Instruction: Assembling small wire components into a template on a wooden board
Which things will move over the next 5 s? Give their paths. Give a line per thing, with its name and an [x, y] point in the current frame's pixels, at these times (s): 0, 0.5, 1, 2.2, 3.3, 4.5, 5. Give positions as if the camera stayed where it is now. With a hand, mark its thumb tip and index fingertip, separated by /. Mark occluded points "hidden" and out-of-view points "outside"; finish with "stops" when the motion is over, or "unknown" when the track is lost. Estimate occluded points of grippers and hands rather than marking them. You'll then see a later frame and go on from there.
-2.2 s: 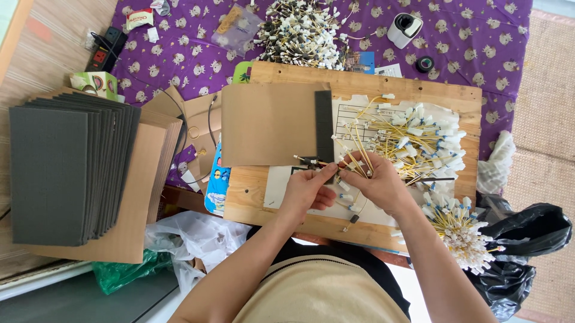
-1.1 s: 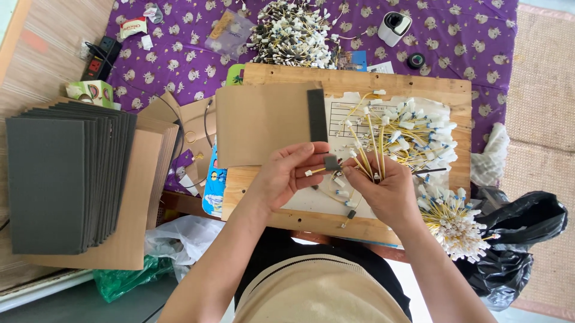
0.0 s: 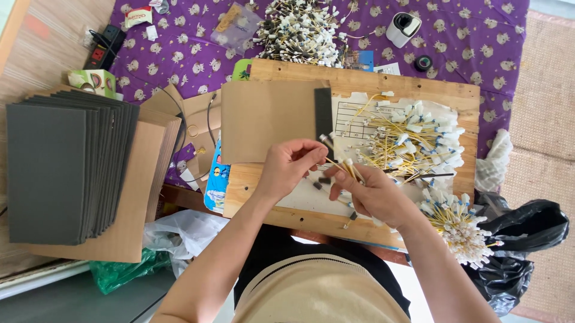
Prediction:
brown backing sheet with black foam strip: [276, 121] [276, 121] [276, 121] [276, 121] [274, 104] [270, 107] [270, 107]
small bunch of yellow wires with white connectors: [348, 169] [345, 152] [348, 151] [344, 159] [349, 155] [348, 160] [353, 166]
yellow wire with white connectors: hidden [320, 162] [323, 158] [325, 164] [328, 161] [327, 162] [337, 173]
small dark foam piece: hidden hidden hidden hidden [303, 138] [325, 173] [327, 178]
left hand: [327, 151]/[326, 149] [301, 158]/[306, 150] [295, 148]/[296, 147] [314, 159]/[304, 158] [318, 151]/[297, 137] [324, 170]/[319, 181] [320, 184]/[312, 199]
right hand: [336, 172]/[327, 177] [333, 159]/[328, 164] [336, 158]/[333, 162] [338, 171]/[339, 173] [340, 173]/[340, 177] [339, 176]/[338, 181] [343, 183]/[344, 194]

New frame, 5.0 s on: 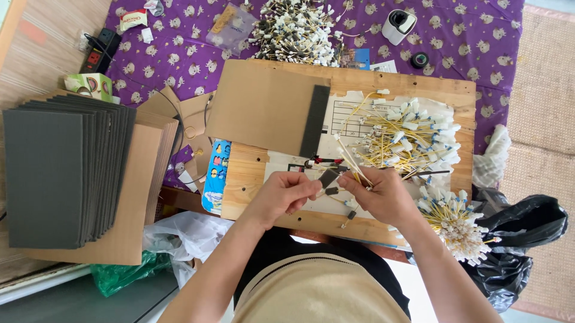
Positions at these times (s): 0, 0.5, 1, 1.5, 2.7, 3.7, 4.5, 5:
small bunch of yellow wires with white connectors: [354, 165] [357, 172] [354, 175] [353, 176] [364, 160] [356, 153] [334, 146] [351, 149]
yellow wire with white connectors: [338, 172] [337, 185] [326, 178] [321, 178] [330, 196] hidden hidden hidden
small dark foam piece: [328, 178] [329, 185] [329, 181] [329, 179] [320, 200] hidden hidden hidden
left hand: [320, 184]/[313, 198] [320, 158]/[336, 174] [336, 195]/[332, 158] [310, 157]/[321, 150] [342, 205]/[344, 177] [295, 144]/[298, 145] [314, 112]/[317, 110] [328, 101]/[320, 93]
right hand: [344, 182]/[344, 193] [341, 189]/[345, 203] [337, 191]/[338, 202] [336, 194]/[340, 204] [348, 167]/[338, 170] [329, 167]/[334, 153] [328, 158]/[324, 154] [334, 166]/[336, 156]

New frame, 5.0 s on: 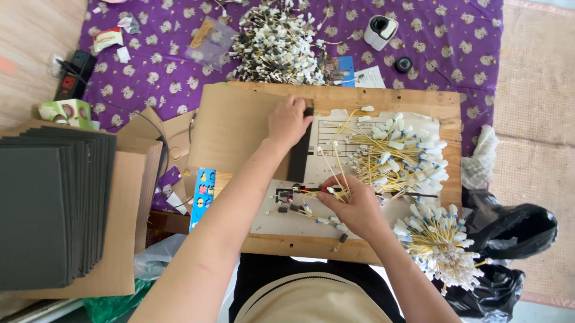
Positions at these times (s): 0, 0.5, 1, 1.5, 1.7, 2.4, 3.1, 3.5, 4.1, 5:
small bunch of yellow wires with white connectors: [338, 178] [339, 182] [335, 183] [339, 184] [340, 185] [353, 189] [351, 195] [370, 177] [324, 189] [332, 193]
yellow wire with white connectors: [313, 189] [314, 192] [311, 194] [313, 195] [317, 197] [309, 204] [310, 219] [320, 225] hidden hidden
small dark foam piece: [308, 111] [290, 133] [314, 204] [313, 205] [315, 204] [318, 206] [319, 220] hidden hidden hidden
left hand: [312, 120]/[303, 113] [292, 145]/[286, 141] [314, 204]/[312, 204] [314, 201]/[311, 205] [316, 198]/[311, 210] [320, 217]/[316, 186] [323, 234]/[318, 192] [302, 218]/[304, 213] [292, 119]/[292, 116] [310, 133]/[298, 119]
right hand: [322, 197]/[323, 186] [322, 201]/[321, 191] [322, 203]/[319, 195] [326, 202]/[322, 196] [326, 205]/[322, 195] [332, 208]/[332, 202] [328, 221]/[329, 220] [353, 184]/[343, 172] [312, 198]/[305, 196] [331, 203]/[329, 207]

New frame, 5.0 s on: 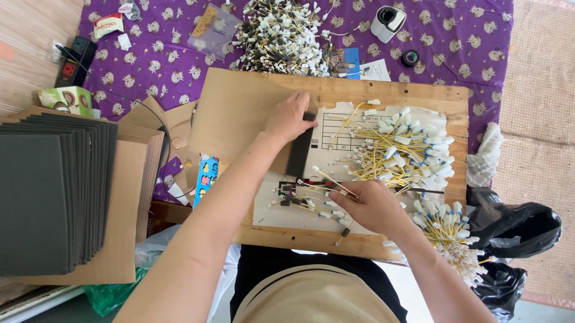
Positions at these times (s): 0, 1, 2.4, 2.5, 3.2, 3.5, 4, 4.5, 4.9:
small bunch of yellow wires with white connectors: [338, 187] [341, 187] [371, 189] [368, 189] [344, 192] [331, 197] [318, 191] [345, 189] [346, 192]
yellow wire with white connectors: [315, 186] [318, 186] [321, 194] [320, 200] [311, 207] [306, 204] hidden hidden hidden
small dark foam piece: [309, 116] [316, 196] [330, 194] [330, 202] hidden hidden hidden hidden hidden
left hand: [316, 126]/[304, 111] [317, 191]/[315, 193] [305, 182]/[316, 161] [335, 225]/[315, 158] [293, 202]/[297, 197] [285, 204]/[289, 199] [288, 148]/[291, 147] [314, 136]/[304, 130] [316, 136]/[303, 124]
right hand: [336, 197]/[334, 201] [335, 195]/[327, 184] [346, 197]/[344, 197] [342, 200]/[339, 201] [329, 218]/[330, 199] [332, 199]/[336, 217] [323, 200]/[339, 211] [332, 190]/[337, 196] [336, 195]/[340, 193]

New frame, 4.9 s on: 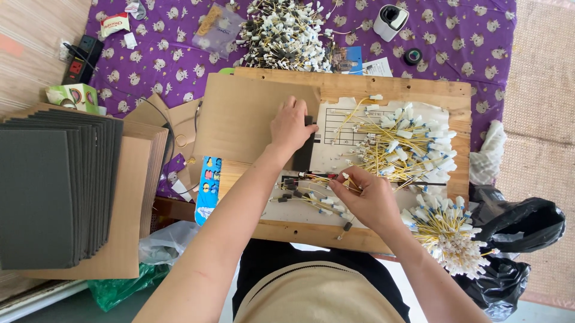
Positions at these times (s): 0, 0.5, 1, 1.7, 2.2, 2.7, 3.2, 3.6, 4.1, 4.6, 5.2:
small bunch of yellow wires with white connectors: [346, 183] [344, 180] [344, 180] [362, 187] [363, 192] [348, 190] hidden hidden hidden hidden hidden
yellow wire with white connectors: [320, 178] [319, 172] [319, 173] [335, 189] [318, 189] [314, 204] [302, 202] hidden hidden hidden hidden
small dark foam piece: [308, 120] [294, 174] [317, 185] [325, 190] [326, 188] [302, 196] [282, 203] hidden hidden hidden hidden
yellow wire with white connectors: hidden hidden hidden hidden hidden hidden [320, 188] [304, 179] [306, 177] [316, 176] [318, 177]
small dark foam piece: hidden hidden hidden hidden hidden hidden hidden hidden [308, 130] [289, 166] [315, 189]
left hand: [317, 130]/[303, 118] [297, 187]/[297, 175] [321, 176]/[320, 181] [319, 176]/[337, 180] [306, 174]/[317, 158] [317, 209]/[316, 195] [282, 197]/[278, 189] [304, 126]/[304, 112] [311, 138]/[302, 126] [289, 175]/[284, 158] [319, 182]/[316, 188]
right hand: [335, 186]/[339, 184] [334, 179]/[328, 173] [332, 181]/[327, 174] [339, 193]/[340, 190] [338, 198]/[337, 195] [343, 200]/[326, 192] [334, 195]/[327, 193] [309, 182]/[305, 177] [315, 182]/[308, 176] [329, 185]/[320, 168] [329, 186]/[321, 177]

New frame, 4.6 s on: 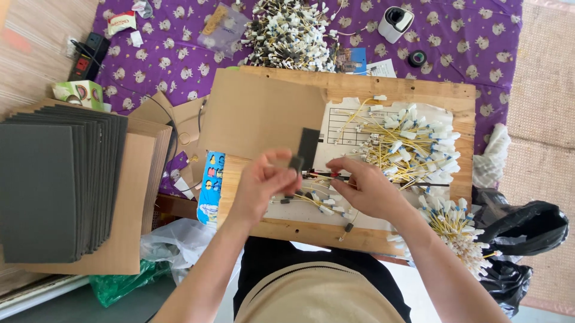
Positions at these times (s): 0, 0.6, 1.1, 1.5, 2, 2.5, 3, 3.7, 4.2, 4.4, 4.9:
yellow wire with white connectors: [323, 174] [324, 175] [335, 175] [319, 186] [322, 189] [312, 199] hidden hidden hidden hidden hidden
small dark foam piece: [296, 163] [322, 187] [327, 171] [327, 186] [331, 190] hidden hidden hidden hidden hidden hidden
small dark foam piece: hidden hidden hidden hidden hidden hidden hidden [316, 132] [309, 120] [309, 173] [325, 181]
left hand: [297, 172]/[291, 155] [326, 180]/[323, 186] [302, 159]/[334, 174] [335, 197]/[329, 159] [332, 205]/[322, 149] [294, 198]/[297, 189] [329, 189]/[329, 189] [316, 142]/[309, 122] [319, 135]/[301, 125] [311, 184]/[304, 182] [326, 185]/[321, 191]
right hand: [336, 183]/[327, 166] [336, 184]/[328, 175] [342, 183]/[340, 181] [341, 188]/[344, 189] [344, 193]/[341, 194] [366, 187]/[364, 144] [334, 202]/[333, 147] [330, 179]/[331, 173] [335, 181]/[336, 174] stops

